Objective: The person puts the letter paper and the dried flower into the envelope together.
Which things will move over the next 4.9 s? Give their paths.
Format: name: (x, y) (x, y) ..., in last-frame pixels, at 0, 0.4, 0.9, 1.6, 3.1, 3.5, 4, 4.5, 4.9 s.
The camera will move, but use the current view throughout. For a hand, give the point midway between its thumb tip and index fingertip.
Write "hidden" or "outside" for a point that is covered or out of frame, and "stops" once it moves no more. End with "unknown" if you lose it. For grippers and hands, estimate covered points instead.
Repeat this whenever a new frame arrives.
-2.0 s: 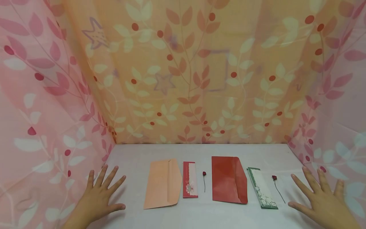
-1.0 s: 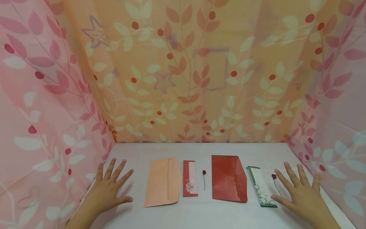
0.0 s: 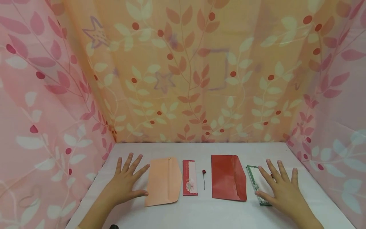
left hand: (147, 181) (153, 180) (162, 181) (167, 185) (168, 189) stops
right hand: (258, 181) (251, 180) (240, 179) (219, 180) (181, 183) (176, 184) (173, 189) stops

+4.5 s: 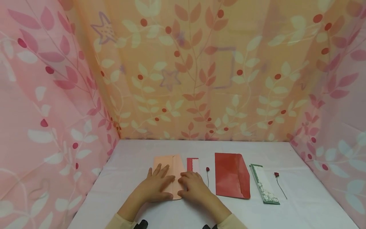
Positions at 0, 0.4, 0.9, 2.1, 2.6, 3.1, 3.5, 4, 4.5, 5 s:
left hand: (172, 188) (172, 188) (169, 188) (167, 192) stops
right hand: (178, 188) (178, 188) (177, 189) (192, 180) (195, 180) (197, 187) (197, 186) (197, 187) (197, 184) (196, 183)

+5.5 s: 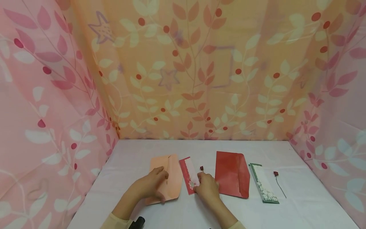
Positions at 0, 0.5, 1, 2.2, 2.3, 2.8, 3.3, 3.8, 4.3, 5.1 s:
peach envelope: (165, 179) (164, 179) (164, 179) (168, 182) (168, 181) (171, 183) stops
red and pink folded letter paper: (189, 176) (188, 174) (190, 174) (186, 176) (186, 176) (185, 178) (184, 177) (183, 179) stops
left hand: (164, 192) (164, 191) (164, 191) (169, 193) (170, 193) (173, 196) stops
right hand: (195, 183) (194, 183) (196, 181) (194, 184) (193, 185) (191, 187) (190, 186) (188, 187) (188, 177) (183, 178)

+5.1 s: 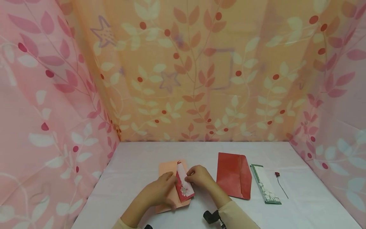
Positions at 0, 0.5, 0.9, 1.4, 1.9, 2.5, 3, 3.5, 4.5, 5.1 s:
right hand: (185, 179) (185, 180) (183, 181) (180, 181) (178, 181) (175, 181) (177, 180) (185, 181) (198, 179) (206, 181)

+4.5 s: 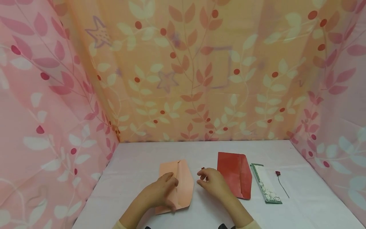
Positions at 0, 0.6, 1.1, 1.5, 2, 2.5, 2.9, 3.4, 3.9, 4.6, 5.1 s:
dried red flower: (203, 169) (203, 169) (205, 174) (203, 174) (202, 175) (201, 172) (201, 168) (196, 168) (190, 172) (184, 174) (179, 175)
right hand: (197, 180) (206, 182) (205, 182) (207, 181) (206, 181) (207, 180) (204, 176) (198, 176) (191, 180) (184, 183) (180, 183)

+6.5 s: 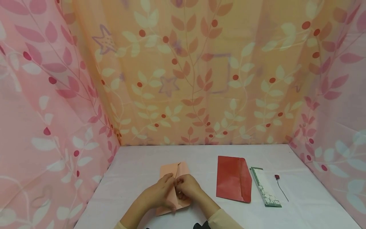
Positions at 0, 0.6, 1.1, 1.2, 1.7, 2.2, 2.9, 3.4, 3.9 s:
left hand: (175, 198) (175, 198) (176, 198) (176, 198) (177, 199) (178, 199) (183, 194) (195, 191) (213, 190)
right hand: (173, 190) (173, 191) (176, 190) (176, 190) (183, 189) (188, 189) (199, 189) (211, 187) (227, 186)

